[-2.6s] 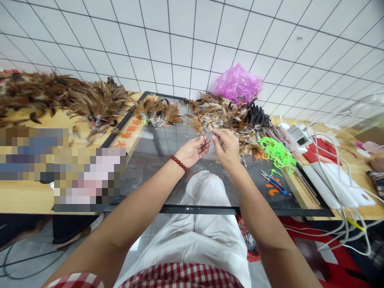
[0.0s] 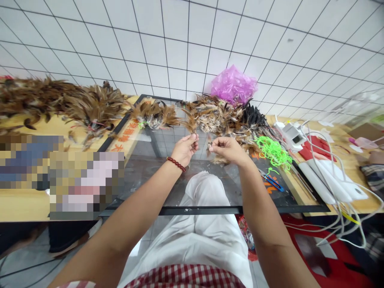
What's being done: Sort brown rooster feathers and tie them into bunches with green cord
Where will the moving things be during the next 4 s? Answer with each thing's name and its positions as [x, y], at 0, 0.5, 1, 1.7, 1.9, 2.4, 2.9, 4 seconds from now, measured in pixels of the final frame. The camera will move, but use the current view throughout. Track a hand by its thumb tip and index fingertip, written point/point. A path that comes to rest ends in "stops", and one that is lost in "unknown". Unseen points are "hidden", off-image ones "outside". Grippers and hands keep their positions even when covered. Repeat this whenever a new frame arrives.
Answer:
small bunch of brown feathers: [191, 124] [192, 125] [196, 129] [207, 137] [210, 141] [213, 142] [194, 129] [206, 138]
single brown feather: [209, 148] [209, 148] [205, 139] hidden hidden hidden hidden hidden
left hand: [199, 134]/[197, 137] [199, 134]/[197, 137] [202, 139]/[203, 140] [207, 146]/[208, 148] [210, 150]/[209, 153] [211, 154]/[209, 155] [198, 140]/[199, 141] [206, 147]/[204, 149]
right hand: [210, 151]/[212, 153] [207, 153]/[207, 142] [206, 141]/[208, 143] [205, 147]/[212, 147] [207, 151]/[214, 151] [209, 152]/[211, 152] [204, 156]/[201, 158] [208, 147]/[206, 148]

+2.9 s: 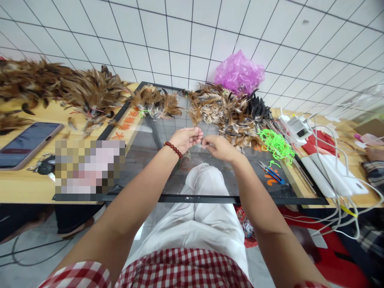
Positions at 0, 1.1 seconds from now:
small bunch of brown feathers: [196, 118] [208, 128]
left hand: [200, 129]/[200, 131] [208, 137]/[206, 139]
right hand: [205, 146]/[202, 149] [210, 137]/[207, 138]

